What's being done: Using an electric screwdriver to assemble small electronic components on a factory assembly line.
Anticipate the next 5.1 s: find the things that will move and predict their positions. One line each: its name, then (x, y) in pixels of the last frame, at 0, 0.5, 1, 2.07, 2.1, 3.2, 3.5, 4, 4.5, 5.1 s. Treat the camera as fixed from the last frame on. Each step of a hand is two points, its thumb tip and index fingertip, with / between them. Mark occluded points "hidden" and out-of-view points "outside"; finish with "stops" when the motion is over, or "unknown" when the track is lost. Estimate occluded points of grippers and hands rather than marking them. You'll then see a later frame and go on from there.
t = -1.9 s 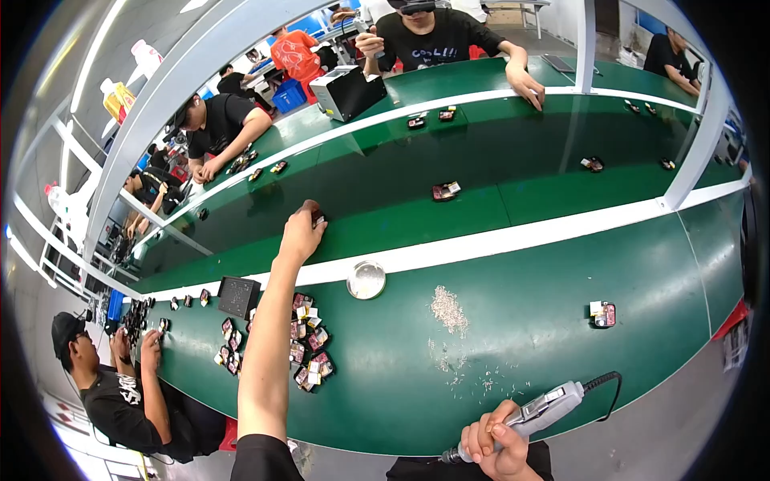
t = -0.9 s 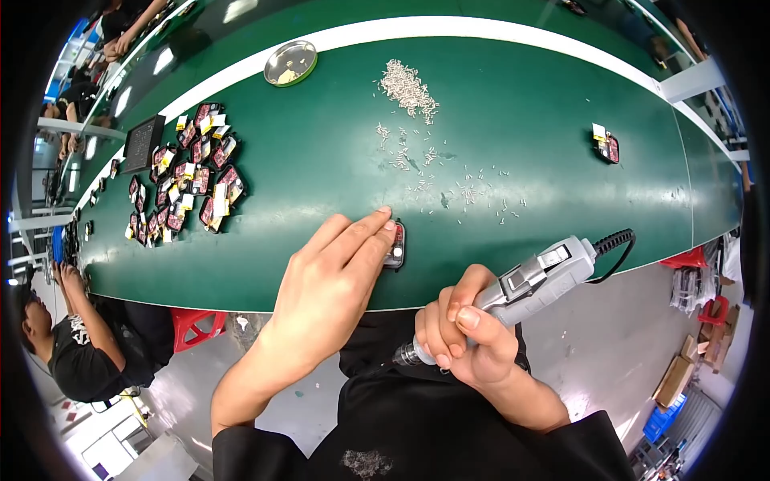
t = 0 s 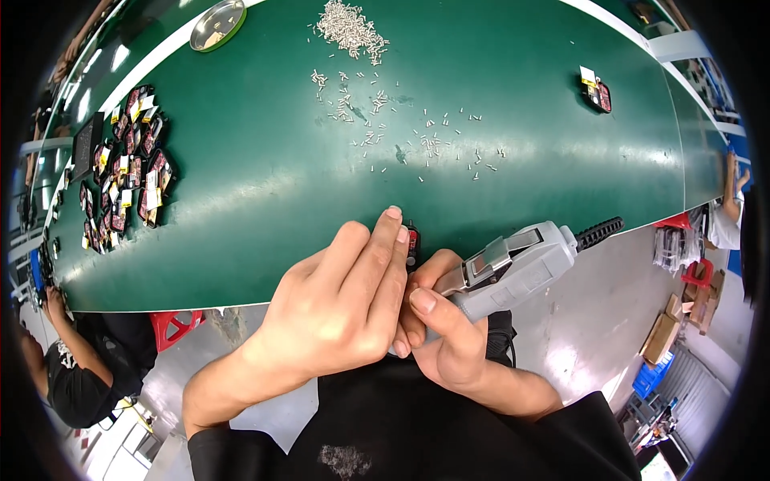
grey electric screwdriver: (493, 279) (501, 276) (574, 227) (548, 207) (546, 203) (553, 221) (554, 217) (554, 219) (554, 221) (610, 251)
left hand: (377, 272)/(385, 234) (380, 277)/(386, 243) (373, 288)/(392, 245) (368, 291)/(390, 246) (369, 291)/(390, 246) (305, 90)/(308, 79) (300, 97)/(306, 78) (304, 82)/(313, 66) (273, 114)/(264, 117) (349, 246)/(347, 236)
right hand: (418, 293)/(424, 293) (425, 295)/(429, 295) (717, 216)/(630, 177) (614, 240)/(535, 205) (583, 250)/(523, 206) (526, 259)/(513, 253) (523, 260)/(512, 255) (521, 258)/(512, 255) (521, 252)/(512, 254) (676, 222)/(656, 226)

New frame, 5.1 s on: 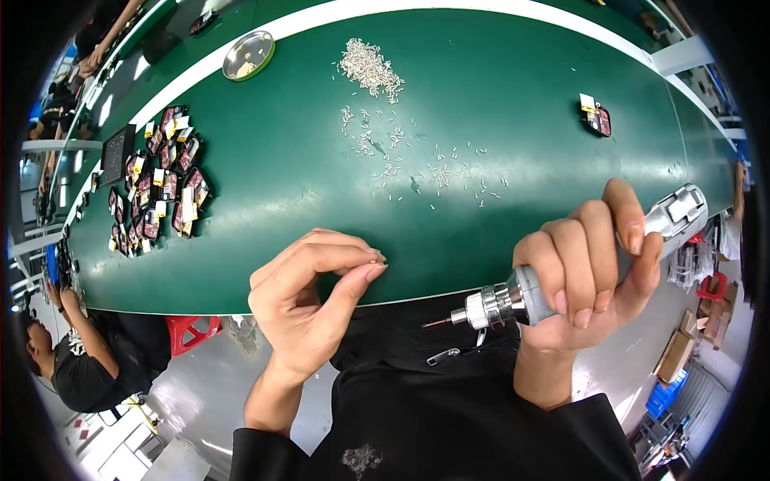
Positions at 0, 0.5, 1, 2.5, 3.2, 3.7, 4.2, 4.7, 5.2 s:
grey electric screwdriver: (590, 267) (585, 263) (586, 253) (595, 254) (594, 254) (569, 226) (479, 233) (491, 237) (486, 289)
small black and red component: (202, 22) (202, 22) (202, 22) (202, 22) (202, 22) (202, 22) (150, 68) (204, 65) (375, 257)
tiny silver screw: (380, 261) (409, 307) (432, 287) (434, 286) (455, 280) (405, 284) (324, 326) (349, 338) (357, 374)
left hand: (368, 263)/(366, 255) (402, 298)/(419, 304) (424, 280)/(421, 286) (425, 266)/(437, 306) (446, 274)/(454, 286) (171, 131)/(189, 119) (162, 68)/(141, 67) (213, 112)/(223, 62) (363, 269)/(372, 237)
right hand: (653, 238)/(632, 243) (673, 215)/(649, 225) (661, 215)/(634, 224) (663, 218)/(638, 227) (657, 213)/(636, 222) (590, 186)/(573, 195) (443, 235)/(448, 232) (471, 252)/(468, 248) (442, 306)/(445, 303)

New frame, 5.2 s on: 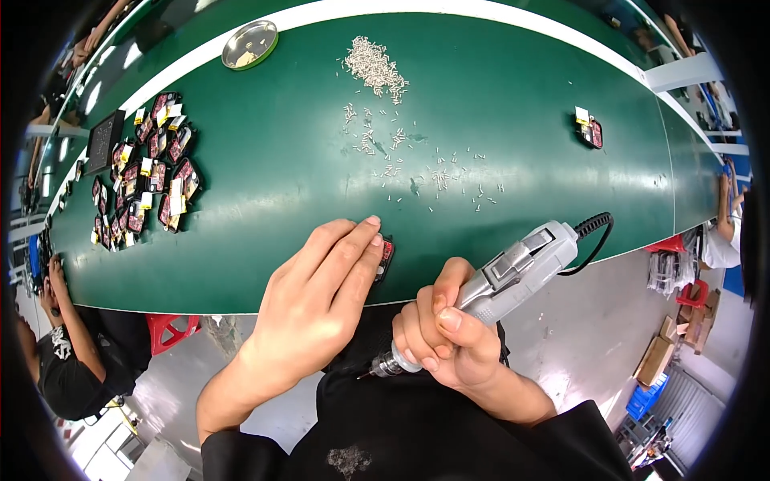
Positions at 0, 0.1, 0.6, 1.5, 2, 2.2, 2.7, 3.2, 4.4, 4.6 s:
grey electric screwdriver: (487, 292) (487, 300) (495, 300) (533, 243) (523, 241) (565, 222) (576, 234) (559, 220) (565, 222) (583, 237)
small black and red component: (380, 259) (383, 262) (418, 282) (398, 277) (394, 285) (398, 288) (102, 165) hidden hidden hidden
tiny silver screw: (359, 378) (361, 381) (375, 346) (405, 268) hidden hidden hidden hidden hidden hidden
left hand: (360, 271)/(371, 238) (360, 271)/(369, 241) (385, 300)/(392, 269) (377, 312)/(392, 278) (381, 324)/(391, 279) (386, 319)/(397, 276) (128, 176)/(107, 150) (331, 129)/(339, 106) (312, 174)/(321, 161) (351, 233)/(356, 227)
right hand: (445, 309)/(446, 305) (442, 316)/(445, 311) (433, 307)/(437, 301) (614, 230)/(554, 215) (486, 266)/(489, 232) (489, 269)/(512, 226) (575, 230)/(557, 223) (545, 226)/(529, 225) (546, 227)/(535, 227) (597, 219)/(581, 218)

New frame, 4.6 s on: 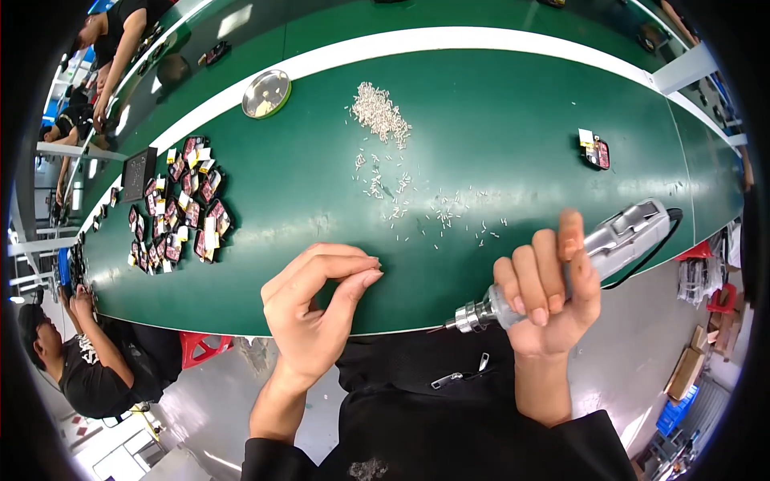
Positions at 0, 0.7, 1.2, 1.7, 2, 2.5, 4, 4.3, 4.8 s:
grey electric screwdriver: (571, 271) (572, 282) (577, 279) (581, 284) (577, 273) (539, 269) (494, 290) (495, 294) (491, 306)
small black and red component: (215, 53) (215, 53) (215, 53) (215, 53) (215, 53) (215, 53) hidden hidden (344, 271)
tiny silver screw: (380, 268) (420, 320) (447, 312) (447, 312) (438, 301) (387, 327) hidden hidden (370, 381)
left hand: (363, 269)/(366, 265) (408, 304)/(423, 330) (440, 302)/(438, 316) (438, 307)/(449, 322) (425, 295)/(446, 301) (172, 133)/(170, 123) (361, 280)/(360, 243) (362, 262)/(360, 240) (359, 266)/(361, 244)
right hand: (585, 252)/(570, 252) (645, 239)/(620, 247) (646, 241)/(624, 245) (651, 243)/(631, 243) (645, 233)/(625, 233) (544, 249)/(533, 245) (492, 265)/(478, 266) (493, 271)/(481, 268) (483, 303)/(481, 295)

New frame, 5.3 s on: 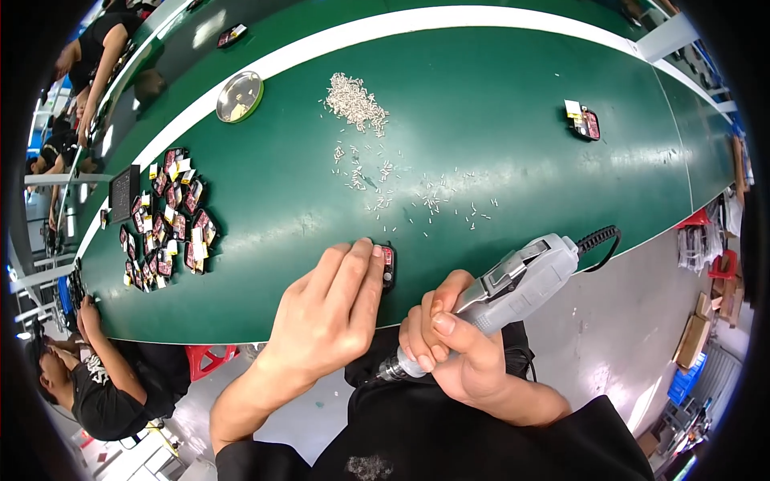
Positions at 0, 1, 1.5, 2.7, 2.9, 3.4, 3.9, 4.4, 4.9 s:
grey electric screwdriver: (496, 301) (521, 246) (471, 265) (556, 252) (563, 247) (612, 271) (595, 275) (599, 263) (580, 240)
small black and red component: (384, 265) (398, 290) (396, 291) hidden hidden hidden hidden hidden hidden
tiny silver screw: (374, 354) (392, 281) hidden hidden hidden hidden hidden hidden hidden
tiny silver screw: hidden hidden hidden hidden hidden hidden (424, 318) (437, 299) (430, 289)
left hand: (363, 287)/(369, 254) (382, 309)/(394, 280) (384, 312)/(396, 280) (315, 187)/(315, 165) (320, 186)/(324, 176) (397, 291)/(406, 299) (414, 311)/(425, 319) (431, 297)/(430, 299) (168, 122)/(156, 114)
right hand: (437, 318)/(442, 310) (596, 209)/(525, 226) (472, 276)/(472, 262) (537, 254)/(529, 255) (536, 253)/(532, 252) (659, 231)/(637, 245) (668, 226)/(645, 245) (659, 225)/(634, 236) (610, 203)/(595, 215)

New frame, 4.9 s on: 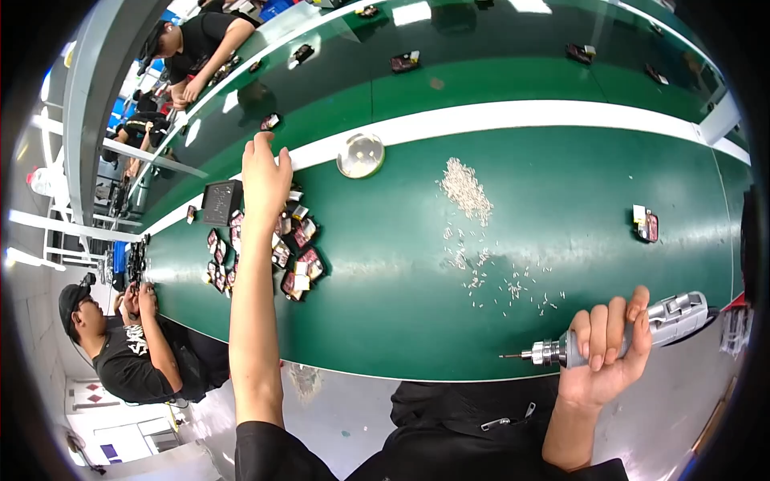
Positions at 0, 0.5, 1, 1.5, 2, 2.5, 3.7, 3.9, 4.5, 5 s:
grey electric screwdriver: (622, 334) (627, 336) (587, 350) (530, 384) (531, 381) (558, 344) (543, 341) (548, 336) (522, 372) (629, 367)
small black and red component: (271, 121) (253, 123) (451, 327) (466, 344) (470, 346) (468, 355) (474, 355) (473, 354) (469, 352) (286, 307)
tiny silver screw: (502, 356) (505, 362) (459, 388) (462, 377) (465, 364) (467, 351) (465, 350) hidden hidden hidden
left hand: (284, 149)/(271, 138) (269, 129)/(258, 118) (435, 347)/(455, 307) (443, 344)/(457, 322) (446, 363)/(459, 339) (439, 368)/(458, 347) (441, 366)/(458, 345) (438, 368)/(458, 346) (448, 370)/(462, 348) (311, 291)/(297, 261)
right hand: (651, 307)/(638, 316) (640, 311)/(629, 321) (582, 334)/(576, 338) (496, 379)/(494, 381) (486, 386)/(492, 379) (627, 326)/(573, 328) (599, 314)/(563, 330) (606, 309)/(570, 326) (478, 397)/(510, 363) (654, 365)/(634, 357)

